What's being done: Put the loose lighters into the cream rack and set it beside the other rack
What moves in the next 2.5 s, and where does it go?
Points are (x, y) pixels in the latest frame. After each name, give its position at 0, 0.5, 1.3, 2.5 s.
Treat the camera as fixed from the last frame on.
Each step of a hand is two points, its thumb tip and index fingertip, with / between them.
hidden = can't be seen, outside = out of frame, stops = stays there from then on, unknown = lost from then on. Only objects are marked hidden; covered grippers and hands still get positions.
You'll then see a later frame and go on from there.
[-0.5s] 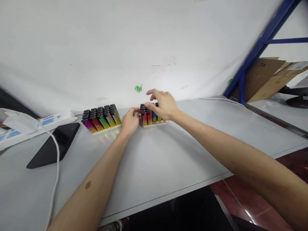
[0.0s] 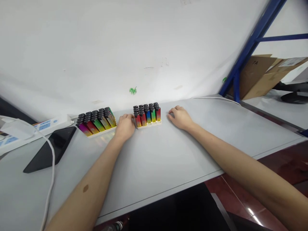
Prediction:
left hand: (131, 120)/(134, 118) (132, 121)/(135, 121) (132, 121)/(135, 121) (141, 112)/(138, 108)

